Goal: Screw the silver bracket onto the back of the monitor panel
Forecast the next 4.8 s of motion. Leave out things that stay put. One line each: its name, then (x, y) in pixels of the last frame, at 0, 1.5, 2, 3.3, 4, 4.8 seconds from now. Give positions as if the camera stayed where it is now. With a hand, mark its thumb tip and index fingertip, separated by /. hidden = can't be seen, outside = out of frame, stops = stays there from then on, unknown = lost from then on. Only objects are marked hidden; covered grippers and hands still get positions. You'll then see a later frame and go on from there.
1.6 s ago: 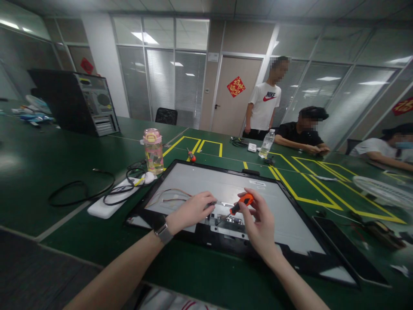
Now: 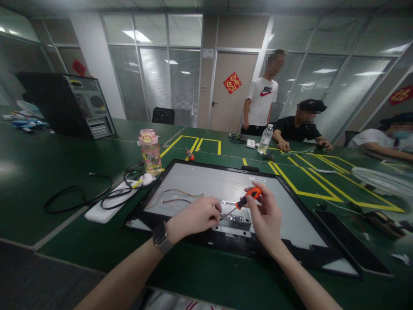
orange and black screwdriver: (242, 202) (232, 197) (236, 201) (231, 208) (231, 203) (232, 204)
left hand: (217, 219)/(217, 226) (213, 204)/(220, 200) stops
right hand: (249, 196)/(252, 184) (242, 183)/(234, 174) (247, 188)/(241, 183) (234, 205)/(232, 204) (237, 196)/(233, 184) (237, 196)/(234, 188)

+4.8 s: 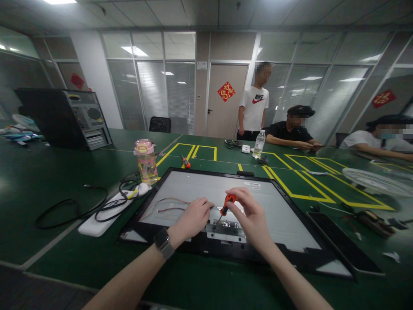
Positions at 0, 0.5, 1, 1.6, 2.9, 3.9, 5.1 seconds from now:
left hand: (210, 210)/(216, 208) (210, 210)/(216, 208) (209, 210)/(216, 208) (209, 210)/(216, 209) (209, 231)/(213, 207) stops

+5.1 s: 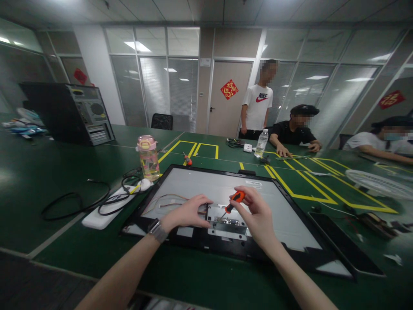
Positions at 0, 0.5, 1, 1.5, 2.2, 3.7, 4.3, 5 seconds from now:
right hand: (234, 202)/(235, 191) (240, 198)/(236, 183) (240, 198)/(236, 184) (239, 198)/(236, 186) (237, 200)/(235, 184) (242, 197)/(236, 189) (237, 199)/(235, 190) (238, 199)/(237, 186)

